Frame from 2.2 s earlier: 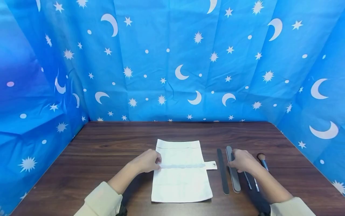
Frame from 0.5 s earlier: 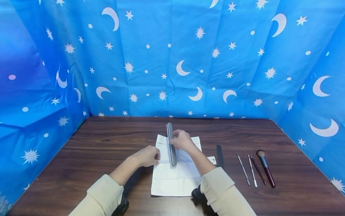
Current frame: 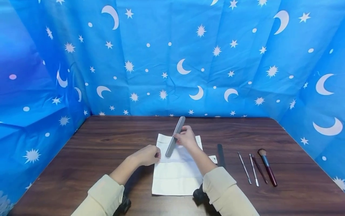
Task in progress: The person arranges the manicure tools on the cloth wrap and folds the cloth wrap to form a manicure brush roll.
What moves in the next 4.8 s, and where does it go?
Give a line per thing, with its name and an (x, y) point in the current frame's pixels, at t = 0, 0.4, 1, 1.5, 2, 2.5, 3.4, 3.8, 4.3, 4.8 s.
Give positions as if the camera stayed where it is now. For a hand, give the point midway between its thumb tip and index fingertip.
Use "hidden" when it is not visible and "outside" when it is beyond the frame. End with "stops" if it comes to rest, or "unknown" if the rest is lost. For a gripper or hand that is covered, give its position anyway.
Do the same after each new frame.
gray nail buffer: (175, 137) (174, 138) (165, 149) (163, 152) (163, 154) (164, 157) stops
black nail file: (222, 163) (222, 163) (222, 163) (222, 163) (222, 163) (222, 163) (221, 163) (223, 161) (212, 147) (186, 134)
left hand: (161, 160) (161, 157) (161, 156) (162, 155) (161, 155) (162, 156) (169, 159) (169, 159) (170, 159) (173, 160)
right hand: (180, 131) (179, 132) (169, 142) (168, 142) (168, 145) (178, 145) (222, 154) (224, 152) (213, 135) (193, 124)

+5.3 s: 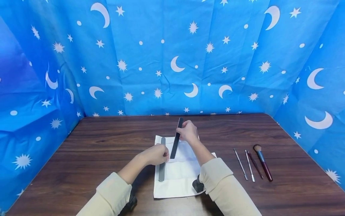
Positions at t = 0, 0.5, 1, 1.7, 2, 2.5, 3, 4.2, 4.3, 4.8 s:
black nail file: (177, 138) (176, 149) (174, 155) (174, 157) stops
slim metal cuticle tool: (240, 164) (240, 164) (240, 164) (240, 164) (240, 164) (240, 164) (240, 164) (216, 145) (210, 142) (185, 143)
left hand: (170, 159) (170, 159) (168, 159) (168, 159) (168, 159) (178, 160) stops
right hand: (182, 128) (180, 137) (179, 144) (179, 150) (178, 149) (209, 127) (239, 152) (217, 138) (212, 135) (189, 135)

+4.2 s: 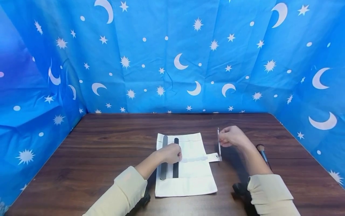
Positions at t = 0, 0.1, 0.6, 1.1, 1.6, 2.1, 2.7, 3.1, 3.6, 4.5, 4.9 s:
slim metal cuticle tool: (219, 144) (213, 141) (188, 142) (184, 144) (184, 155) (184, 157) (185, 161) stops
flat-tipped metal cuticle pusher: (253, 165) (253, 165) (253, 165) (253, 165) (253, 165) (253, 165) (253, 165) (253, 165) (253, 165) (254, 165) (245, 155)
left hand: (180, 159) (180, 159) (180, 160) (181, 158) (181, 157) (180, 158) (180, 158) (184, 157) (190, 159) stops
right hand: (221, 137) (215, 134) (192, 133) (188, 137) (186, 148) (185, 148) (186, 152) (202, 141) unknown

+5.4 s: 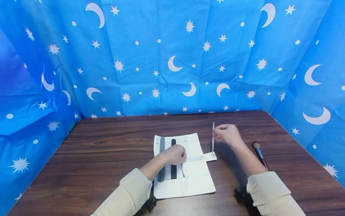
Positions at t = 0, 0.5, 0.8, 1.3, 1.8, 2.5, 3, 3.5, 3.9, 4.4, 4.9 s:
flat-tipped metal cuticle pusher: (213, 139) (189, 141) (187, 144) (188, 154) (189, 156) (190, 161) stops
thin red nail brush: (254, 160) (254, 160) (254, 160) (254, 160) (254, 160) (254, 160) (254, 160) (254, 160) (256, 159) (251, 160) (244, 166)
left hand: (187, 160) (187, 159) (186, 158) (186, 158) (186, 158) (186, 158) (186, 159) (194, 158) stops
right hand: (216, 131) (193, 133) (191, 137) (190, 147) (190, 144) (191, 152) (201, 145) (246, 142) (252, 153) (249, 154) (242, 163)

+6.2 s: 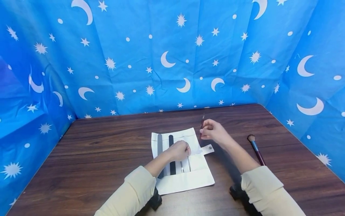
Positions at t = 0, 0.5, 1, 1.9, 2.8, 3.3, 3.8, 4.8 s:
thin red nail brush: (202, 127) (191, 139) (192, 146) (194, 149) (195, 158) stops
large fluffy brush: (257, 152) (257, 152) (257, 152) (257, 152) (257, 152) (257, 152) (256, 151) (206, 133)
left hand: (191, 153) (191, 153) (191, 153) (191, 153) (194, 154) (201, 155) stops
right hand: (204, 129) (194, 138) (195, 146) (195, 143) (222, 134) (256, 141) (256, 147) (211, 127)

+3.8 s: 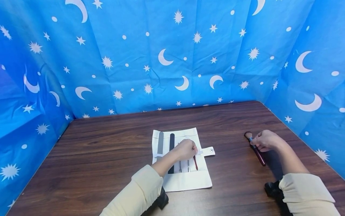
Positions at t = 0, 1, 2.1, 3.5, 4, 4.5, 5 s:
large fluffy brush: (255, 148) (204, 131) (198, 146) (198, 151) stops
left hand: (199, 152) (197, 152) (195, 149) (195, 149) (189, 142) (157, 128) (156, 131)
right hand: (255, 144) (209, 125) (201, 141) (199, 141) (204, 136) (215, 170) (213, 178)

